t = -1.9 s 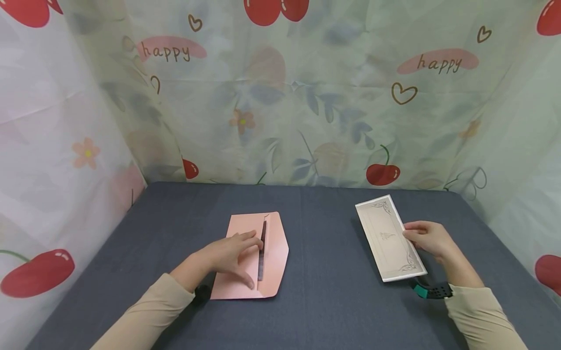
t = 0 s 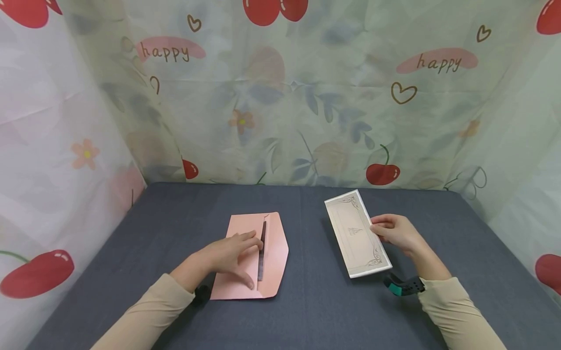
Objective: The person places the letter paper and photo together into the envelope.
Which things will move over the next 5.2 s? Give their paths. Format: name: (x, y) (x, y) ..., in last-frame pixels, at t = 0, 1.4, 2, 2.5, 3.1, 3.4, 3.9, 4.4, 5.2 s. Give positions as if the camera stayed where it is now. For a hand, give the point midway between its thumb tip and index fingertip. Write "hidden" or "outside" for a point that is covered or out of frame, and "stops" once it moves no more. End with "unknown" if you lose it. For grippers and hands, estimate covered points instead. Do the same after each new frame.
folded cream letter paper with ornate border: (358, 233) (332, 235) (321, 238) (310, 243) (300, 247) (296, 249) (293, 249) (288, 250) (282, 250)
right hand: (366, 222) (342, 222) (331, 224) (321, 228) (312, 234) (309, 235) (306, 236) (301, 237) (296, 238)

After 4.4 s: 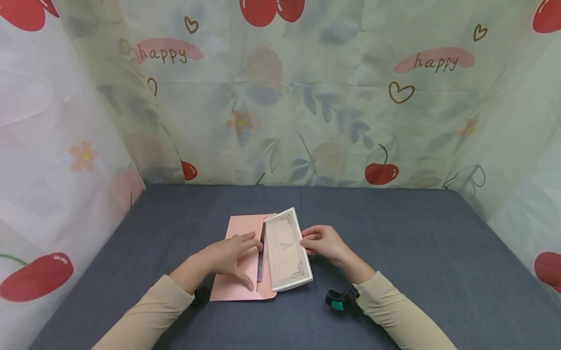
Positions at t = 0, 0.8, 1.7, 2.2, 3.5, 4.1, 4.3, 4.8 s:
folded cream letter paper with ornate border: (288, 250) (282, 250) (275, 251) (273, 252) (270, 253) stops
right hand: (301, 237) (295, 238) (288, 241) (284, 243) (278, 243) (276, 240) stops

